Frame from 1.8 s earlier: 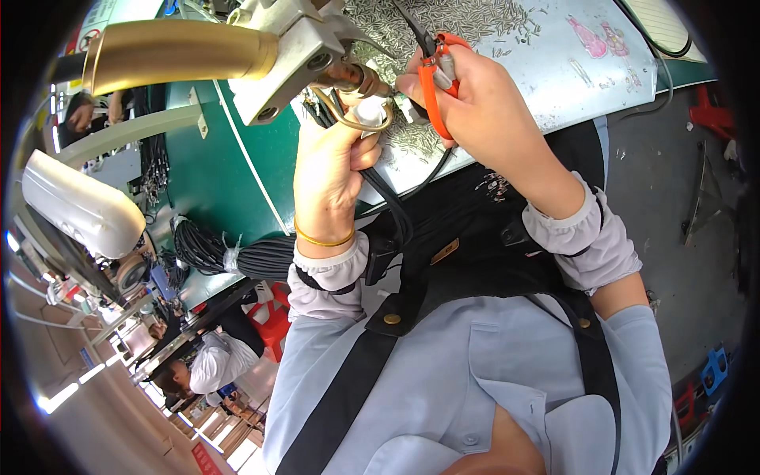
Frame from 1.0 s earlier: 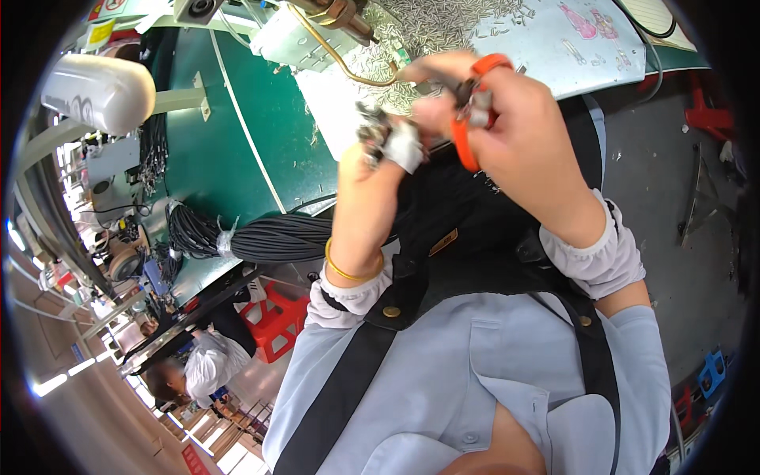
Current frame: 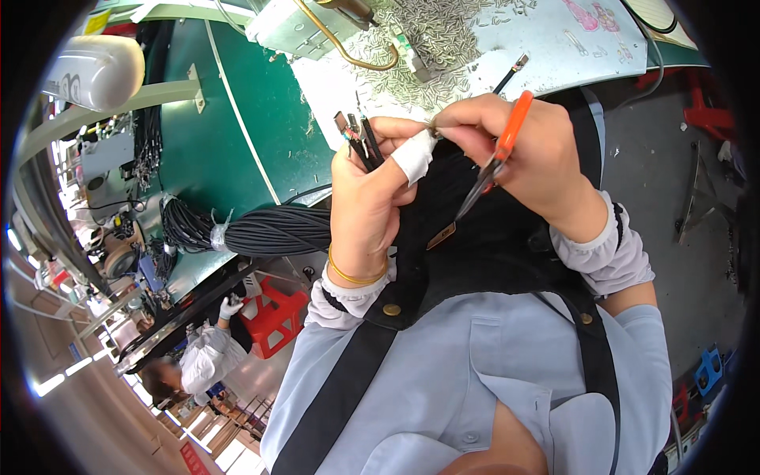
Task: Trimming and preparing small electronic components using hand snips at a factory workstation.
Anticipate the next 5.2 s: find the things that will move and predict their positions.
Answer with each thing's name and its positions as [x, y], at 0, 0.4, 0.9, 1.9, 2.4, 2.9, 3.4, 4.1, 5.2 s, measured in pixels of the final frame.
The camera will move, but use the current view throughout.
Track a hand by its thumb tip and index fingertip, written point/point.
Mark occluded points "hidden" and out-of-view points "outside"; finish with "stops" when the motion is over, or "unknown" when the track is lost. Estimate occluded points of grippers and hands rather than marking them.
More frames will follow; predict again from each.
orange-handled snips: [490, 170] [472, 178] [488, 136] [434, 24] [428, 32] [486, 87] [468, 42] [431, 29] [497, 127]
handful of black cables: [374, 157] [378, 159] [366, 164] [373, 129] [372, 132] [356, 130] [384, 143] [374, 131] [365, 160]
left hand: [417, 145]/[415, 130] [428, 149]/[422, 131] [414, 144]/[407, 126] [376, 60]/[369, 61] [373, 66]/[369, 61] [393, 123]/[394, 107] [377, 75]/[375, 68] [374, 62]/[370, 59] [418, 134]/[415, 120]
right hand: [454, 132]/[454, 119] [452, 132]/[456, 123] [454, 147]/[487, 150] [407, 42]/[427, 51] [405, 47]/[429, 51] [432, 98]/[437, 108] [439, 54]/[447, 56] [409, 41]/[420, 42] [447, 123]/[457, 88]

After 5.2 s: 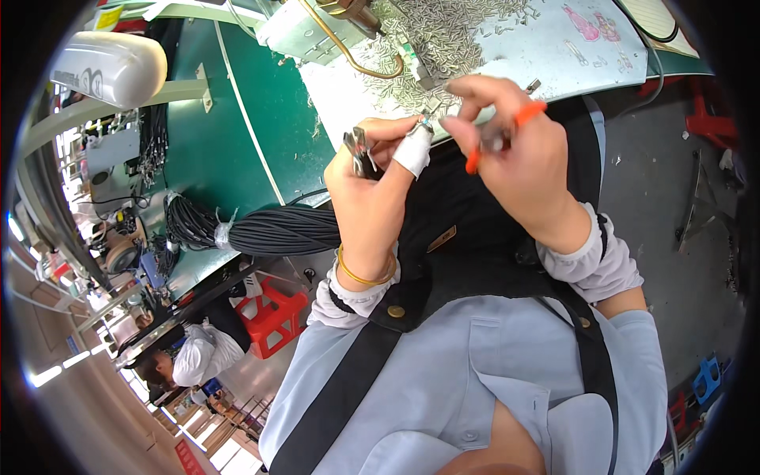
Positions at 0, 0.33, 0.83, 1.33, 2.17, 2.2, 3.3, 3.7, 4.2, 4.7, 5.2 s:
orange-handled snips: [496, 134] [485, 175] [497, 138] [501, 128] [483, 77] [480, 64] [471, 69] [506, 113] [456, 37] [433, 39] [456, 51]
handful of black cables: [368, 164] [382, 168] [366, 164] [373, 163] [389, 141] [390, 140] [386, 153] [353, 171] [385, 139] [377, 137] [387, 149]
left hand: [419, 140]/[417, 126] [415, 148]/[413, 130] [424, 147]/[415, 125] [423, 144]/[411, 124] [380, 70]/[380, 63] [381, 69]/[382, 62] [388, 101]/[387, 87] [406, 154]/[400, 133] [382, 69]/[381, 61] [377, 71]/[373, 69] [383, 85]/[385, 71]
right hand: [448, 130]/[458, 97] [450, 145]/[441, 124] [454, 139]/[451, 126] [449, 131]/[453, 129] [442, 92]/[464, 111] [439, 79]/[460, 97] [432, 78]/[435, 86] [447, 134]/[443, 142] [427, 48]/[437, 58] [413, 53]/[421, 53] [424, 62]/[431, 63]

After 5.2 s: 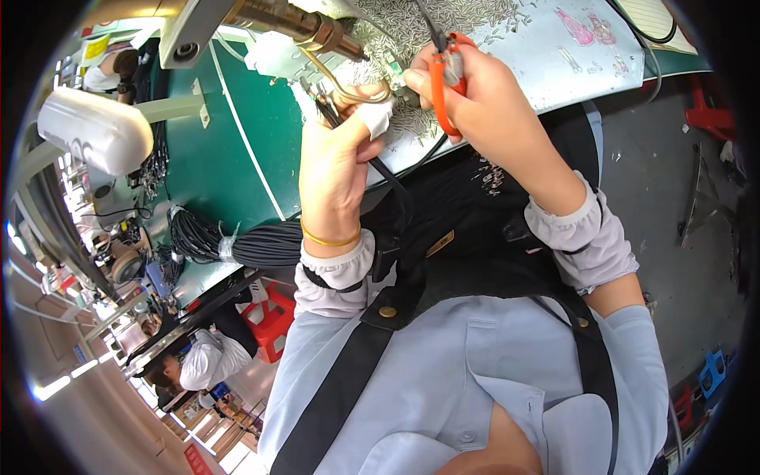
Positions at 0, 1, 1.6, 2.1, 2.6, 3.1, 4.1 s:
orange-handled snips: [446, 64] [475, 214] [490, 165] [468, 169] [470, 158] [435, 44] [524, 83]
handful of black cables: [380, 166] [360, 197] [369, 195] [354, 197] [379, 190] [369, 159] [379, 162]
black cable with metal plug: [435, 148] [435, 148] [435, 148] [435, 148] [435, 148] [435, 148] [467, 131]
left hand: [374, 103]/[375, 88] [411, 171]/[403, 155] [420, 178]/[404, 151] [405, 170]/[391, 152] [386, 126]/[382, 115] [372, 86]/[370, 78] [391, 142]/[401, 125]
right hand: [414, 77]/[423, 76] [438, 160]/[434, 151] [440, 156]/[442, 148] [442, 175]/[471, 177] [442, 165]/[465, 177] [400, 62]/[411, 69] [476, 91]/[486, 85]

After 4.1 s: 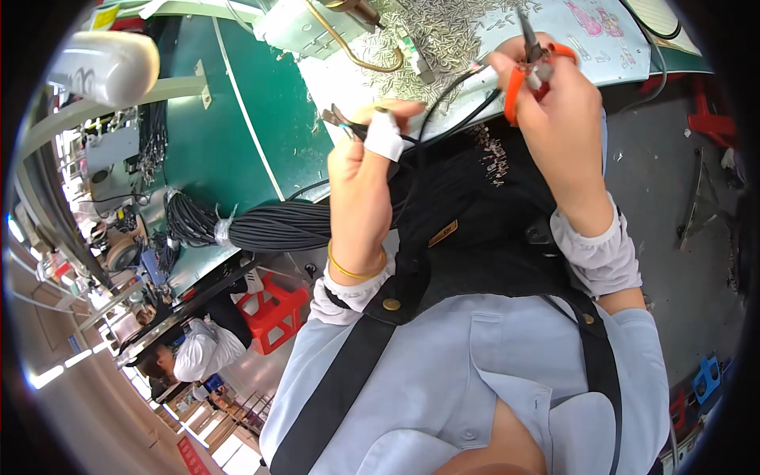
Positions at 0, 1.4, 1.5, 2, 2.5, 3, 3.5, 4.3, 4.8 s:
orange-handled snips: [533, 67] [504, 165] [533, 147] [544, 150] [514, 180] [509, 154] [507, 134] [520, 148] [468, 175]
handful of black cables: [386, 140] [388, 143] [293, 153] [468, 151] [407, 153] [399, 170] [392, 171] [386, 176] [374, 172]
black cable with metal plug: [477, 110] [480, 136] hidden hidden hidden hidden hidden hidden hidden
left hand: [398, 120]/[409, 104] [379, 138]/[409, 160] [317, 142]/[355, 152] [469, 154]/[488, 155] [437, 152]/[440, 137] [434, 153]/[423, 133] [438, 159]/[427, 134] [432, 159]/[420, 135] [410, 144]/[402, 123]
right hand: [486, 71]/[495, 67] [492, 163]/[490, 155] [522, 154]/[523, 150] [489, 144]/[493, 129] [474, 135]/[483, 109] [465, 148]/[465, 135] [466, 135]/[461, 147] [459, 150]/[470, 147] [437, 188]/[479, 190]

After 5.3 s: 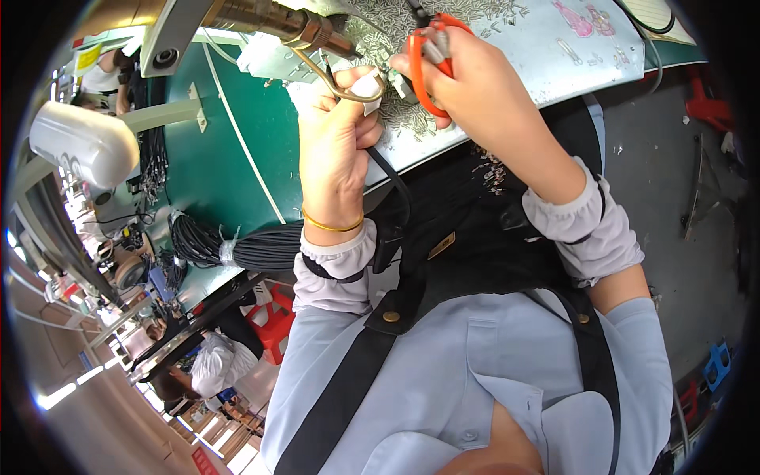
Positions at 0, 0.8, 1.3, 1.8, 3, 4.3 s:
orange-handled snips: [431, 47] [431, 43] [474, 134] [490, 194] [474, 174] [424, 50]
handful of black cables: [380, 160] [375, 159] [420, 162] [419, 153] [410, 158] [374, 164]
left hand: [368, 86]/[368, 71] [369, 86]/[369, 75] [423, 157]/[429, 142] [421, 168]/[414, 146] [411, 171]/[397, 150] [365, 86]/[362, 78]
right hand: [406, 60]/[424, 66] [398, 62]/[409, 71] [455, 112]/[471, 100] [453, 146]/[456, 133] [439, 189]/[472, 181] [402, 63]/[412, 67]

